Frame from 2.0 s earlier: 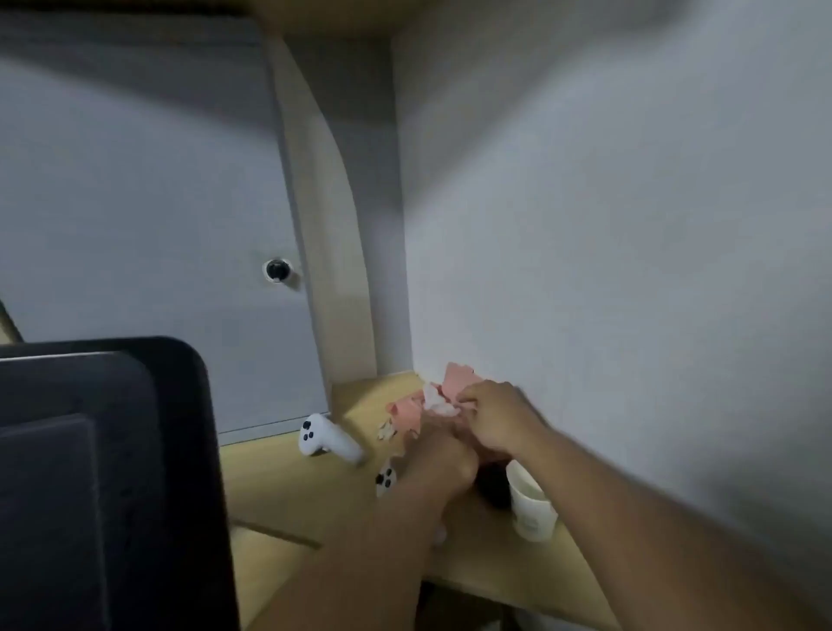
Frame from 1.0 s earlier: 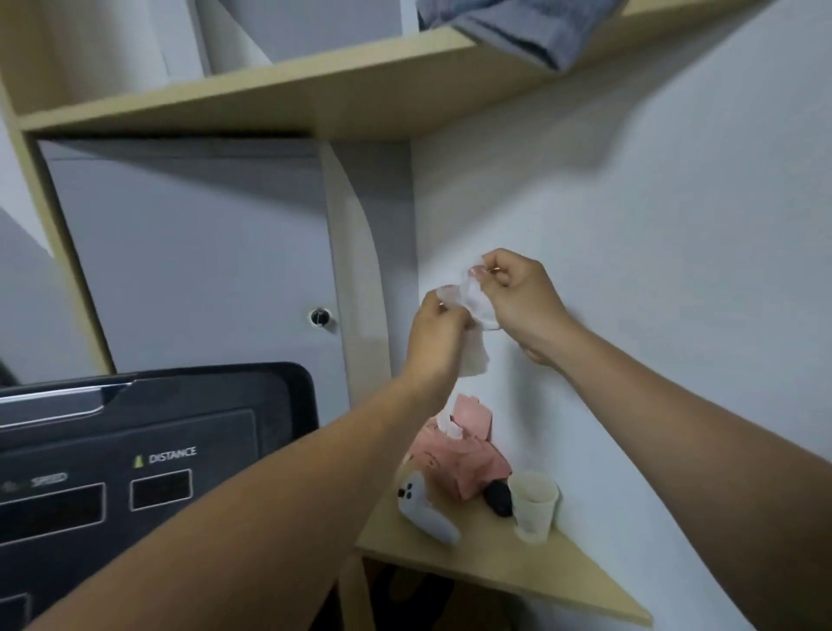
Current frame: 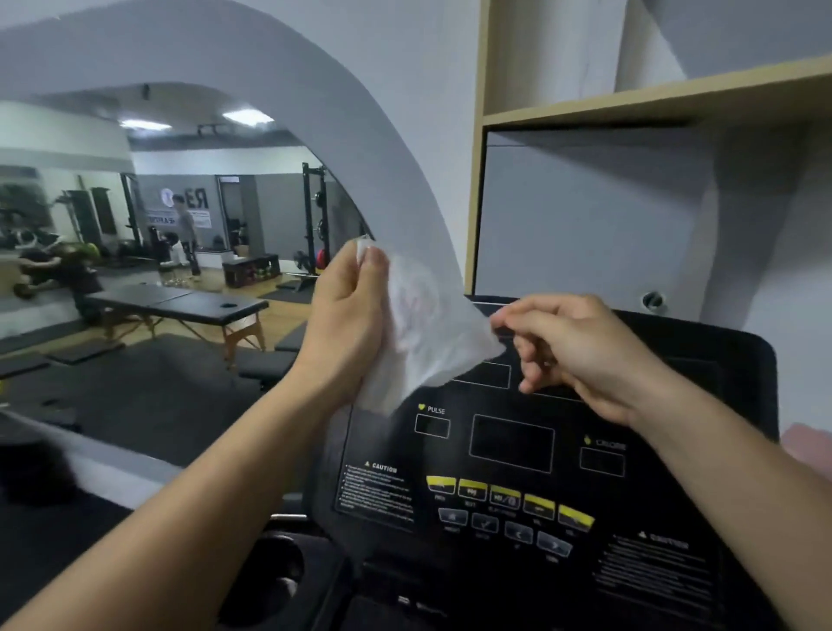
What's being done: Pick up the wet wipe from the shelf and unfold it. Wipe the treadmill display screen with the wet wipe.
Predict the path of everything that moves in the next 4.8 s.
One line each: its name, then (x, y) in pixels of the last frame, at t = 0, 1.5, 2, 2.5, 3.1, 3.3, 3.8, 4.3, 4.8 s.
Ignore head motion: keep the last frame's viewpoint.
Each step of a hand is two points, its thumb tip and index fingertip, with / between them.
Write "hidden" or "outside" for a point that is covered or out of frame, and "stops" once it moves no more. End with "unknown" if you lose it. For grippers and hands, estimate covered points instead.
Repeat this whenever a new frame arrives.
white wet wipe: (419, 328) (413, 343) (409, 366) (421, 348) (463, 308) (479, 347) (528, 332) (600, 323) (673, 335)
left hand: (375, 247)/(382, 283) (397, 352)/(399, 309) (393, 394)/(391, 341) (408, 376)/(410, 322) (465, 343)/(452, 286) (482, 383)/(467, 323) (532, 371)/(519, 305) (596, 360)/(591, 295) (667, 381)/(668, 314)
right hand: (502, 314)/(489, 323) (423, 381)/(427, 343) (413, 407)/(429, 356) (414, 388)/(440, 333) (451, 344)/(474, 291) (470, 389)/(490, 335) (515, 370)/(546, 313) (583, 354)/(613, 305) (659, 374)/(692, 326)

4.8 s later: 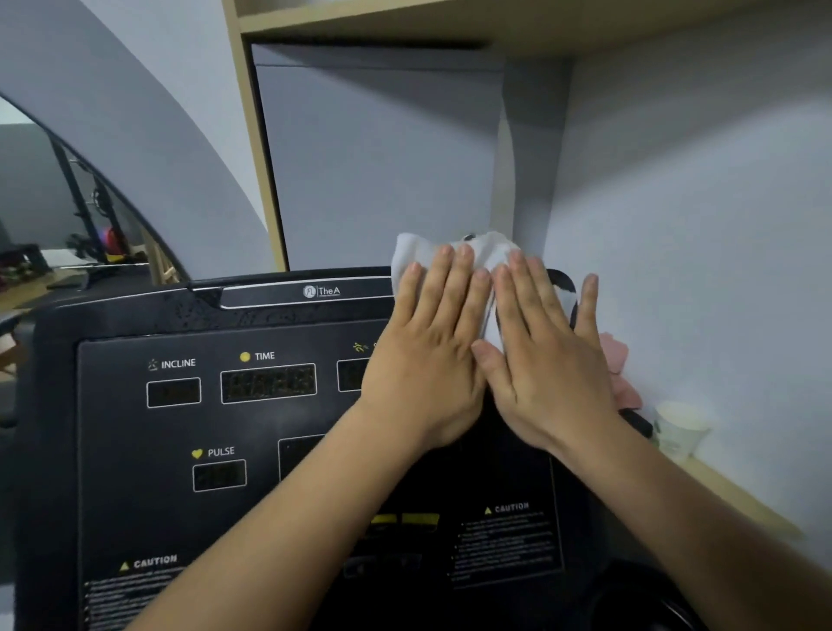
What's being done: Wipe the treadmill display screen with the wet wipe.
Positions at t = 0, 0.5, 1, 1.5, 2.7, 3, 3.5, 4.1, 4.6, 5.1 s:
white wet wipe: (486, 286) (514, 362) (470, 397) (393, 358) (199, 405) (143, 423) (105, 468) (133, 421) (216, 437) (318, 464)
left hand: (487, 341)/(477, 263) (515, 423)/(500, 341) (469, 454)/(447, 371) (392, 414)/(373, 333) (192, 457)/(170, 373) (148, 470)/(111, 391) (115, 528)/(76, 446) (134, 479)/(110, 396) (224, 502)/(199, 415) (327, 528)/(300, 434)
right hand: (479, 334)/(502, 271) (511, 409)/(530, 340) (469, 429)/(493, 355) (384, 399)/(418, 324) (181, 461)/(226, 370) (129, 481)/(172, 383) (86, 539)/(129, 434) (107, 480)/(161, 388) (200, 503)/(244, 411) (302, 528)/(331, 438)

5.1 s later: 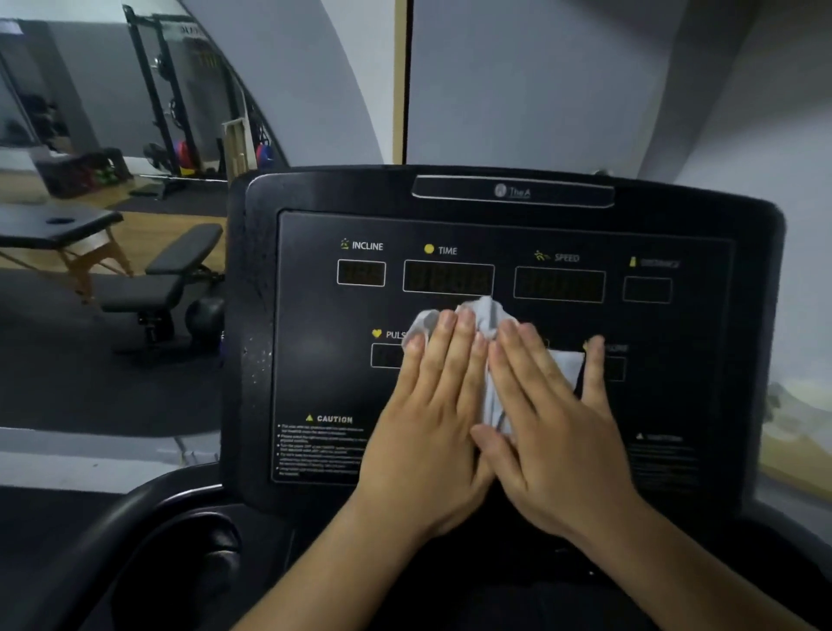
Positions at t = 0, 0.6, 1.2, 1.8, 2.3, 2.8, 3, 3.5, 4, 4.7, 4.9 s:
white wet wipe: (487, 360) (599, 321) (685, 324) (742, 385) (707, 391) (612, 370) (554, 421) (451, 389) (354, 367) (289, 457) (282, 410)
left hand: (497, 417)/(471, 330) (612, 371)/(588, 282) (696, 383)/(680, 295) (749, 448)/(737, 356) (711, 463)/(700, 363) (614, 450)/(595, 352) (559, 496)/(528, 393) (452, 455)/(433, 361) (365, 432)/(327, 337) (311, 531)/(273, 427) (299, 471)/(255, 375)
right hand: (474, 413)/(494, 340) (584, 362)/(602, 296) (673, 374)/(686, 310) (730, 427)/(742, 363) (688, 428)/(707, 365) (592, 402)/(625, 337) (550, 472)/(577, 396) (430, 438)/(460, 358) (345, 408)/(371, 330) (304, 503)/(300, 425) (305, 452)/(299, 383)

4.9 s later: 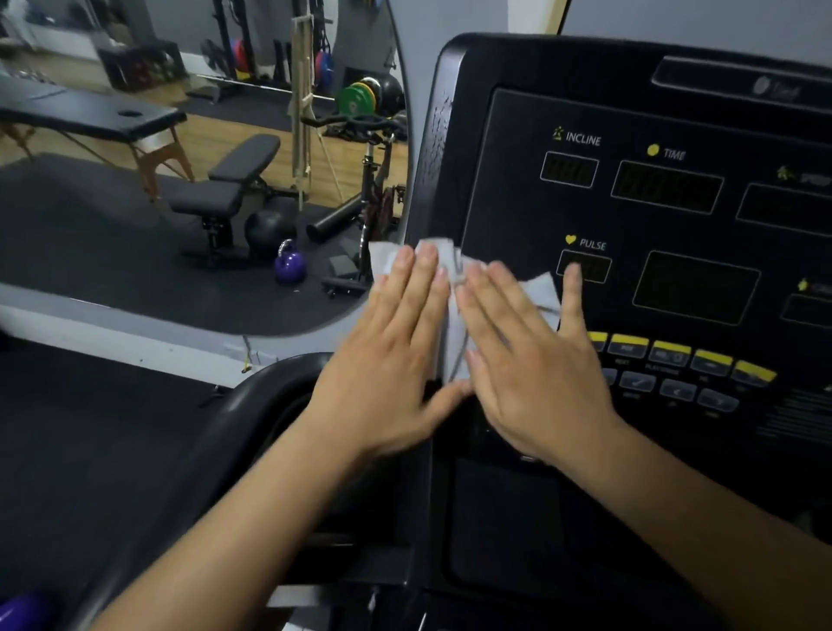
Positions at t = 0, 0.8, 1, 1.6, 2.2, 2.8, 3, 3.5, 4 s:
white wet wipe: (455, 306) (496, 365) (531, 345) (619, 404) (749, 370) (798, 402) (789, 399) outside outside
left hand: (469, 366)/(432, 267) (505, 438)/(480, 336) (541, 433)/(514, 327) (633, 493)/(609, 381) (753, 449)/(746, 339) (786, 484)/(779, 373) (778, 519)/(771, 411) outside outside
right hand: (474, 349)/(470, 282) (494, 415)/(507, 340) (532, 400)/(553, 327) (620, 460)/(630, 384) (736, 414)/(755, 349) (800, 485)/(805, 423) (789, 477)/(803, 415) outside outside

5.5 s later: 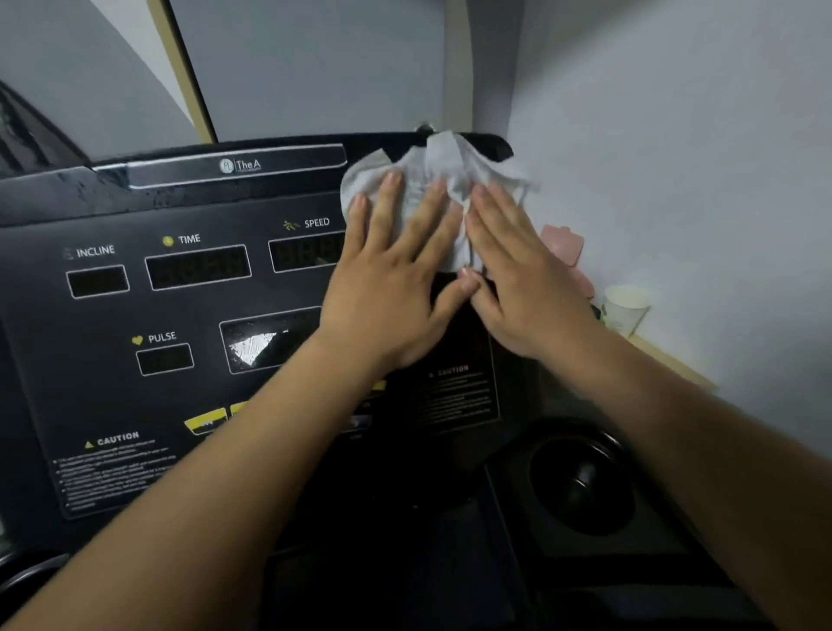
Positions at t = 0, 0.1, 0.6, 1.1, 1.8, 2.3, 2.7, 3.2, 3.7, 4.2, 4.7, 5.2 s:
white wet wipe: (439, 202) (439, 159) (376, 166) (63, 190) (29, 338) (95, 428) (114, 500) (196, 476) (351, 442) (479, 415) (462, 187) (340, 150)
left hand: (470, 275)/(449, 202) (463, 231)/(441, 160) (398, 252)/(381, 180) (92, 265)/(49, 187) (57, 425)/(49, 350) (85, 521)/(79, 436) (102, 611)/(116, 520) (194, 588)/(209, 491) (371, 546)/(362, 457) (500, 512)/(480, 430) (493, 277)/(477, 201) (364, 219)/(345, 138)
right hand: (467, 268)/(474, 205) (462, 228)/(469, 163) (398, 226)/(406, 159) (108, 265)/(109, 185) (83, 407)/(84, 325) (141, 499)/(139, 420) (154, 578)/(157, 494) (247, 552)/(239, 479) (392, 513)/(381, 447) (512, 472)/(505, 412) (485, 246)/(485, 187) (357, 225)/(356, 150)

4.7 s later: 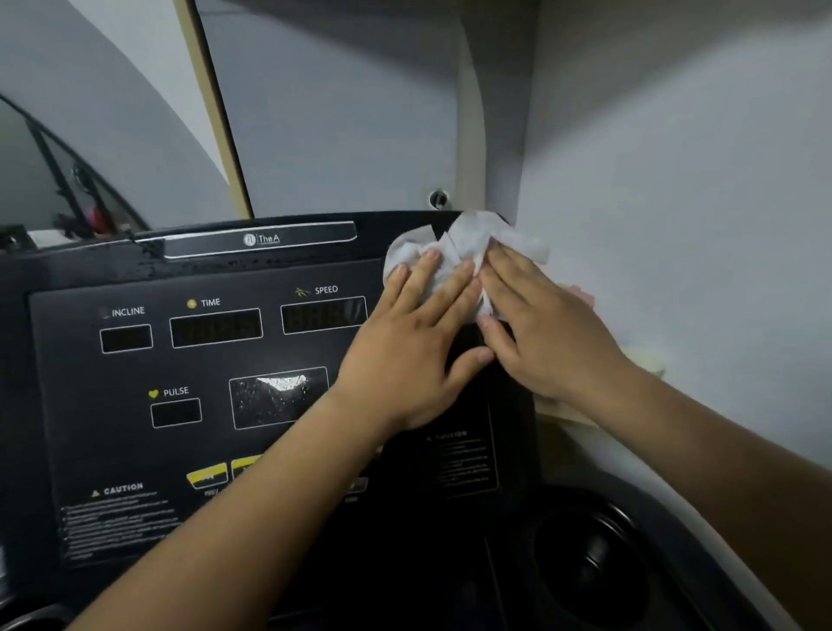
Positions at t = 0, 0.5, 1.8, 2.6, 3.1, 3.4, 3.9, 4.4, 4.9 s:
white wet wipe: (462, 260) (350, 229) (95, 501) (67, 292) (161, 294) (274, 250) (449, 257) (475, 464) (369, 508)
left hand: (489, 347)/(476, 273) (366, 291)/(354, 218) (71, 600)/(86, 513) (83, 357)/(72, 279) (175, 365)/(150, 280) (299, 323)/(271, 244) (464, 347)/(443, 267) (467, 568)/(459, 478) (343, 605)/(351, 529)
right hand: (483, 315)/(485, 259) (362, 294)/(365, 227) (110, 577)/(102, 495) (108, 380)/(100, 304) (202, 368)/(194, 295) (301, 323)/(298, 251) (455, 328)/(462, 262) (495, 512)/(488, 454) (394, 573)/(375, 502)

